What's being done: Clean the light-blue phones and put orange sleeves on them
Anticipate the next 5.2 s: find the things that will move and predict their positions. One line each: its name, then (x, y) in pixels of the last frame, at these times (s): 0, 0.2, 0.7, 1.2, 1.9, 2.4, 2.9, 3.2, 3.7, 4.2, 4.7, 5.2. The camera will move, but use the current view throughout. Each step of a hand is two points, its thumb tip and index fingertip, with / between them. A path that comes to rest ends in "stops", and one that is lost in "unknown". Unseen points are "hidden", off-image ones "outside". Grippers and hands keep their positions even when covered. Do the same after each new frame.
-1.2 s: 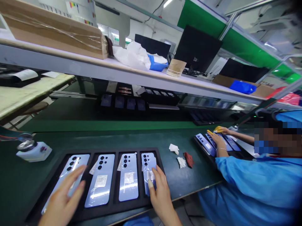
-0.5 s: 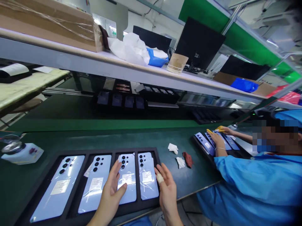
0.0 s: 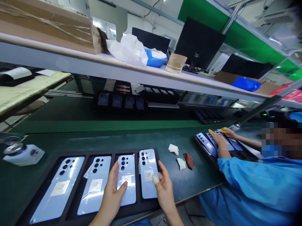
light-blue phone: (149, 173) (149, 164) stops
light-blue phone: (126, 180) (126, 179) (127, 178) (124, 166) stops
light-blue phone: (95, 185) (95, 185) (95, 185) (94, 181) (97, 183) (96, 169) stops
light-blue phone: (59, 189) (59, 189) (59, 189) (59, 189) (59, 189) (60, 183) (59, 187) (61, 170) (65, 169) stops
left hand: (127, 178)/(118, 162) (127, 178)/(118, 162) (128, 173)/(121, 160) (113, 168)/(108, 154) (95, 176)/(96, 165) (73, 173)/(68, 162) (54, 178)/(53, 167) (62, 166)/(58, 155) (123, 149)/(129, 140) (126, 149)/(130, 149) (122, 155)/(129, 149) (125, 159)/(133, 151)
right hand: (155, 174)/(159, 161) (154, 169)/(158, 156) (153, 169)/(154, 159) (152, 169)/(153, 160) (150, 168)/(152, 160) (150, 169)/(152, 161) (149, 168)/(151, 160) (150, 168)/(150, 160) (150, 168)/(150, 160) (151, 168)/(151, 160) (151, 169)/(151, 160) (153, 164)/(152, 158)

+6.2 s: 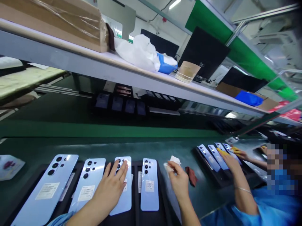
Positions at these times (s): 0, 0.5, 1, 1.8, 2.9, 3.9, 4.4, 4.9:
light-blue phone: (150, 184) (150, 184) (150, 184) (150, 184) (150, 184) (146, 185) (145, 187) (141, 190)
light-blue phone: (122, 185) (122, 185) (122, 185) (122, 185) (122, 185) (123, 185) (132, 186) (135, 187)
crumpled white wipe: (168, 167) (135, 156) (134, 160) (128, 155) (169, 165) stops
left hand: (128, 181)/(129, 167) (128, 180)/(129, 167) (128, 181)/(129, 167) (129, 180)/(129, 166) (121, 175)/(126, 161) (118, 181)/(115, 164) (132, 207)/(125, 175) (136, 217)/(130, 179)
right hand: (167, 166)/(166, 163) (135, 154)/(131, 151) (131, 155)/(128, 151) (130, 154)/(127, 152) (170, 178)/(169, 169) (153, 187)/(156, 173) (145, 208)/(153, 183) (137, 223)/(147, 187)

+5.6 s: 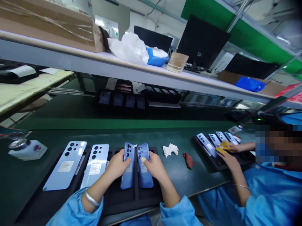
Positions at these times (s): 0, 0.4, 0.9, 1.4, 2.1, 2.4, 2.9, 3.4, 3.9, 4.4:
light-blue phone: (144, 165) (153, 164) (154, 166) (135, 176) (128, 171) (131, 155) (134, 153) (137, 156) (145, 163) (144, 163)
light-blue phone: (128, 165) (130, 161) (131, 161) (123, 173) (122, 172) (122, 164) (121, 152) (124, 153) (124, 158) (124, 161)
left hand: (132, 158)/(130, 153) (128, 167)/(129, 164) (128, 165)/(128, 162) (125, 156)/(132, 160) (121, 155)/(127, 158) unknown
right hand: (142, 159)/(141, 155) (150, 171)/(149, 165) (152, 170)/(150, 164) (139, 160)/(134, 157) (131, 156)/(129, 154) (131, 153)/(129, 149) (130, 154)/(129, 146) (135, 155)/(132, 149) (148, 156)/(150, 149) (150, 173)/(151, 162)

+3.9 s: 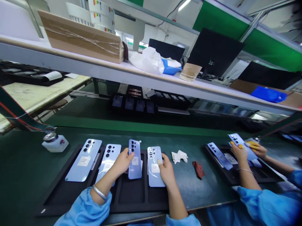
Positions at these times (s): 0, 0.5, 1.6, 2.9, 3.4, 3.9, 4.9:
light-blue phone: (108, 164) (108, 164) (105, 167) (102, 166) (105, 167) (113, 162) (104, 182)
light-blue phone: (84, 160) (86, 160) (88, 162) (90, 161) (85, 161) (86, 167) (88, 191)
left hand: (134, 153)/(133, 149) (85, 159)/(82, 151) (89, 178)/(87, 160) (89, 174)/(87, 153) (86, 156)/(89, 148) (79, 176)/(83, 164) (94, 174)/(100, 162)
right hand: (158, 160)/(160, 154) (160, 177)/(160, 167) (107, 171)/(118, 152) (95, 173)/(105, 153) (103, 161)/(103, 158) (106, 170)/(106, 165) (108, 167)/(106, 159)

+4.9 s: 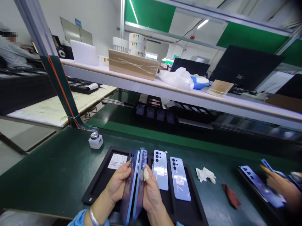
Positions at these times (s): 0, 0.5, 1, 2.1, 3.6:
light-blue phone: (140, 183) (144, 186) (146, 163) (140, 165) (137, 161)
light-blue phone: (130, 186) (133, 189) (137, 160) (122, 159) (110, 159)
left hand: (134, 172)/(137, 163) (140, 171)/(141, 163) (136, 158)/(140, 154) (127, 153)/(127, 151) (154, 183)/(160, 176)
right hand: (145, 169)/(140, 161) (150, 169)/(144, 165) (147, 163)/(146, 160) (146, 160)/(142, 160) (184, 203)/(176, 180)

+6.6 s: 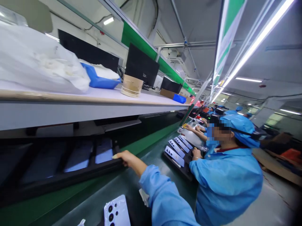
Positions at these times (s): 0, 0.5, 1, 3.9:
black tray of phones: (61, 166) (91, 164) (95, 162) (95, 162)
right hand: (110, 160)/(115, 160) (132, 147)/(133, 145) (131, 196)/(131, 182) (145, 168)/(147, 165)

